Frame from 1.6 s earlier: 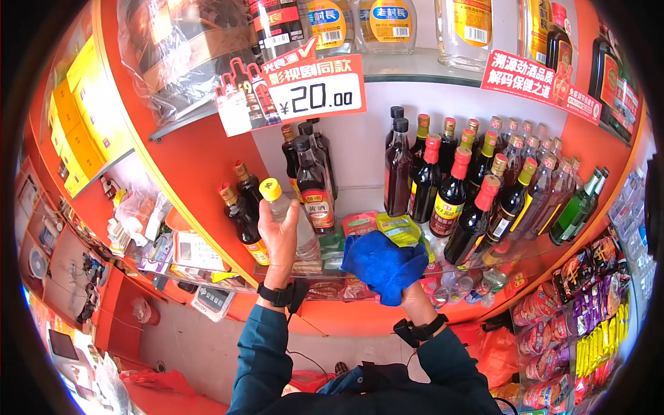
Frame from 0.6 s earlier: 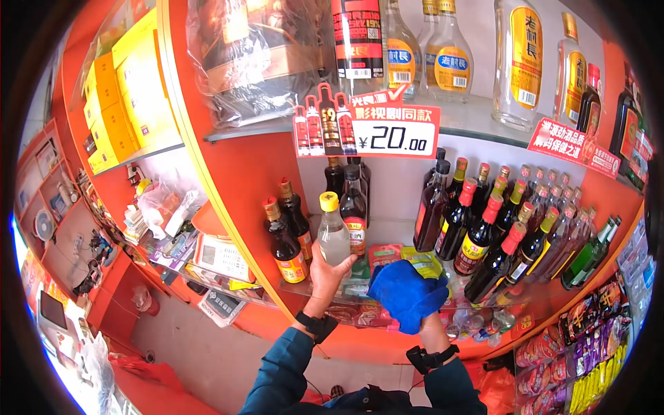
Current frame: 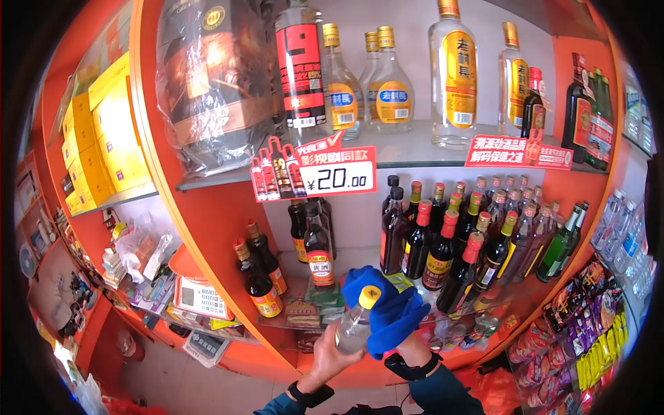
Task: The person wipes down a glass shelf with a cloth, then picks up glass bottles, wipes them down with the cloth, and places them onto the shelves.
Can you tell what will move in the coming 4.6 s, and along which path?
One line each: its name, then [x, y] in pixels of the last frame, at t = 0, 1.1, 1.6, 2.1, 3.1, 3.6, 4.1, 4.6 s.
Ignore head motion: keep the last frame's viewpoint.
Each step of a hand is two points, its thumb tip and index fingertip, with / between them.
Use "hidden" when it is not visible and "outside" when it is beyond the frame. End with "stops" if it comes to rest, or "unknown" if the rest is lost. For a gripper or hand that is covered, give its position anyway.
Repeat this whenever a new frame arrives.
blue cloth: [392, 311] [410, 330] [389, 362] [381, 380] [393, 378] [395, 363] [419, 341] [423, 340]
clear bottle with yellow cap: [356, 325] [368, 356] [356, 320] [349, 314] [365, 342] [363, 319] [376, 338] [382, 347]
left hand: [367, 347]/[344, 319] [381, 375]/[374, 339] [371, 347]/[360, 322] [375, 334]/[346, 310] [382, 371]/[365, 329] [376, 343]/[357, 315] [384, 353]/[372, 331] [385, 362]/[384, 337]
right hand: [387, 306]/[378, 298] [391, 321]/[386, 306] [365, 338]/[360, 326] [362, 349]/[356, 336] [368, 356]/[363, 339] [378, 331]/[379, 317] [407, 307]/[403, 293] [406, 306]/[400, 292]

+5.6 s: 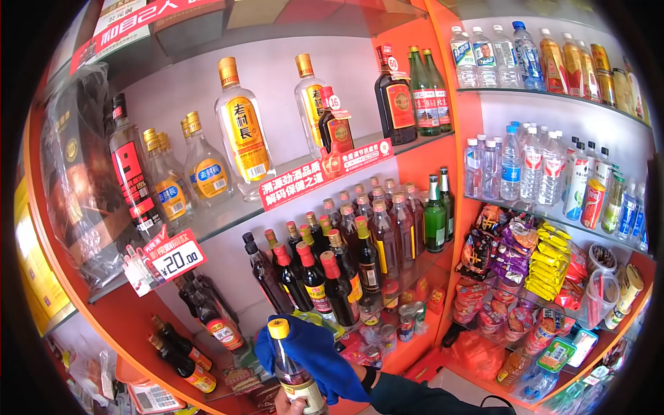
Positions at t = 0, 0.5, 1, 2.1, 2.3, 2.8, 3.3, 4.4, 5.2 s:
blue cloth: [320, 358] [291, 371] [308, 385] [335, 391] [337, 389] [335, 390] [334, 391] [304, 400] [303, 398]
clear bottle with yellow cap: [297, 376] [248, 351] [228, 330] [176, 148] [182, 152] [186, 156] [191, 163] [197, 182] [197, 182]
left hand: [298, 396]/[301, 385] [274, 381]/[271, 366] [248, 363]/[237, 341] [203, 152]/[194, 157] [208, 154]/[201, 161] [211, 160]/[205, 168] [199, 154]/[177, 155] [202, 372]/[175, 374] [209, 363]/[182, 370]
right hand: [277, 331]/[273, 325] [276, 376]/[267, 360] [288, 382]/[282, 368] [314, 375]/[310, 382] [317, 373]/[314, 378] [316, 373]/[311, 378] [316, 373]/[316, 382] [285, 398]/[280, 398] [286, 405]/[280, 396]

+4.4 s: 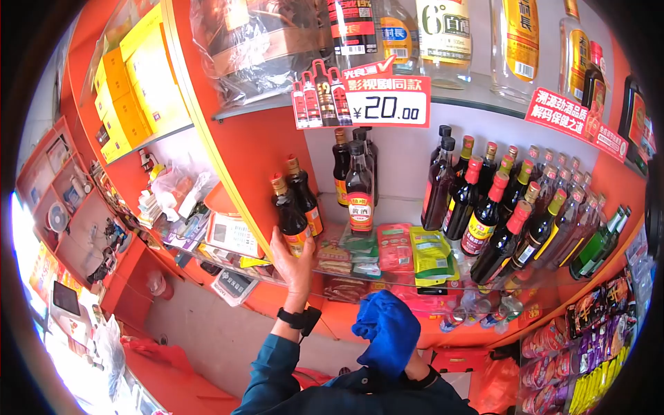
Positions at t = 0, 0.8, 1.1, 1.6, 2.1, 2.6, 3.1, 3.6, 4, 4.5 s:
blue cloth: [388, 330] [390, 328] [396, 321] [402, 280] [422, 293] [408, 323] [387, 331] [393, 337] [399, 342] [401, 338]
dark bottle with red cap and orange label: [292, 219] [299, 216] [307, 231] [364, 307] [377, 320] [377, 311] [356, 279] [354, 294] [361, 309] [368, 300]
left hand: [308, 239]/[276, 227] [321, 231]/[285, 224] [328, 249]/[299, 236] [378, 328]/[361, 292] [380, 343]/[371, 307] [382, 342]/[372, 308] [371, 311]/[357, 284] [387, 316]/[353, 289] [380, 341]/[378, 301] [386, 331]/[367, 290]
right hand: [374, 316]/[368, 312] [368, 324]/[370, 310] [369, 323]/[376, 301] [380, 282]/[381, 259] [408, 278]/[398, 272] [381, 307]/[378, 281] [360, 316]/[367, 294] [363, 324]/[378, 296] [367, 335]/[369, 301] [377, 326]/[383, 309]

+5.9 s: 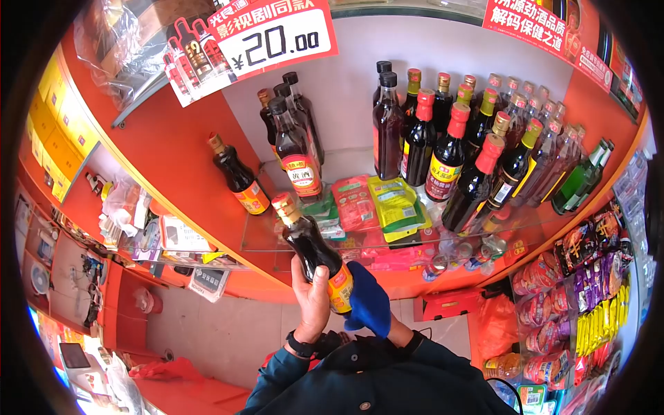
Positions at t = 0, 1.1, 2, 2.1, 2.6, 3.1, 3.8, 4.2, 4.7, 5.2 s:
blue cloth: [368, 301] [377, 304] [356, 270] [357, 277] [369, 302] [388, 296] [419, 307] stops
dark bottle with red cap and orange label: [314, 252] [322, 256] [322, 254] [318, 252] [324, 237] [359, 203] [401, 175] [406, 168] [412, 163] [415, 161]
left hand: [325, 266]/[314, 248] [318, 261]/[317, 238] [332, 274]/[323, 244] [324, 270]/[316, 240] [319, 246]/[310, 218] [361, 210]/[348, 183] [411, 179]/[396, 166] [416, 172]/[397, 158] [421, 168]/[400, 153] [428, 166]/[405, 148]
right hand: [344, 295]/[350, 267] [344, 300]/[345, 287] [326, 263]/[331, 229] [333, 263]/[335, 233] [333, 294]/[351, 256] [363, 292]/[368, 287] [399, 305]/[399, 300] [398, 303]/[399, 299] [397, 303]/[397, 300] [396, 304]/[393, 298]

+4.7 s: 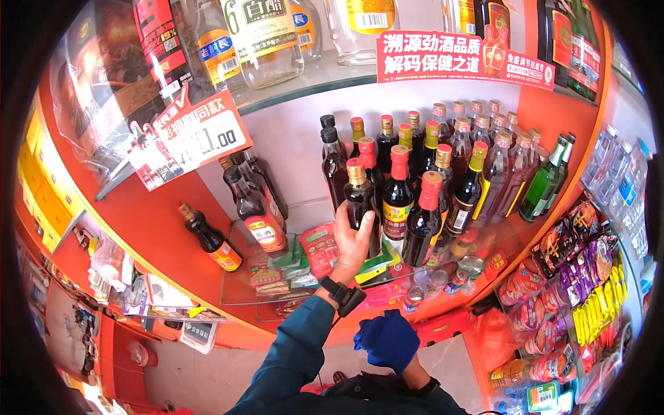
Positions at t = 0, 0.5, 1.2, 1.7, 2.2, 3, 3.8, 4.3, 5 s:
blue cloth: [387, 340] [388, 340] [363, 342] [360, 347] [370, 334] [357, 321] [353, 338] [341, 347] [339, 357]
cooking wine bottle with black cap and red-white label: [256, 214] [256, 214] [254, 211] [256, 213] [262, 273] [332, 343] [331, 338] [310, 320] [296, 310]
left hand: [371, 213]/[351, 201] [376, 211]/[355, 196] [275, 229]/[240, 224] [277, 223]/[252, 219] [286, 293]/[264, 277] [336, 361]/[321, 330] [335, 363]/[320, 332] [329, 346]/[303, 317] [326, 333]/[292, 306]
right hand: [367, 340]/[367, 337] [370, 340]/[365, 335] [346, 344]/[346, 345] [346, 347]/[343, 349] [354, 337]/[349, 327] [336, 317]/[332, 302] [342, 311]/[327, 306] [319, 330]/[319, 307] [308, 346]/[307, 323]

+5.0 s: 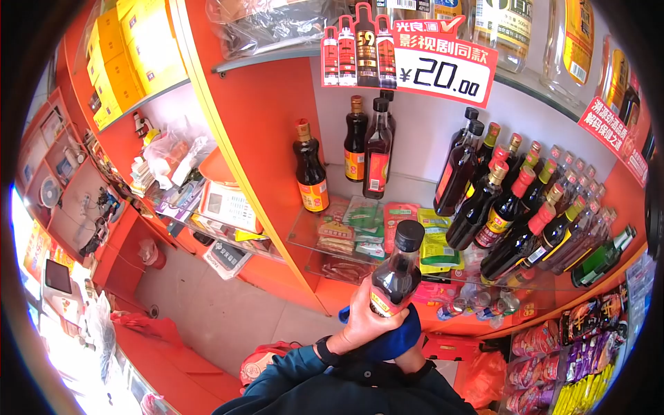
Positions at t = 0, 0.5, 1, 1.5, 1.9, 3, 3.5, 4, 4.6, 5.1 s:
blue cloth: [394, 337] [402, 337] [405, 335] [399, 346] [408, 344] [429, 306] [404, 331] [403, 336] [402, 350] [417, 318]
cooking wine bottle with black cap and red-white label: [394, 278] [400, 274] [401, 280] [410, 287] [415, 292] [406, 282] [388, 269] [388, 274] [396, 279] [391, 269]
left hand: [407, 310]/[386, 271] [416, 299]/[391, 266] [419, 309]/[388, 268] [405, 324]/[412, 274] [416, 327]/[409, 274] [409, 311]/[392, 275] [399, 296]/[376, 262] [401, 305]/[379, 265] [386, 307]/[395, 265] [388, 281]/[383, 254]
right hand: [371, 316]/[377, 293] [388, 305]/[388, 289] [404, 300]/[392, 285] [392, 315]/[384, 300] [398, 315]/[390, 304] [413, 284]/[428, 256] [377, 314]/[396, 285] [386, 309]/[393, 285] [367, 338]/[372, 313] [403, 297]/[406, 282]

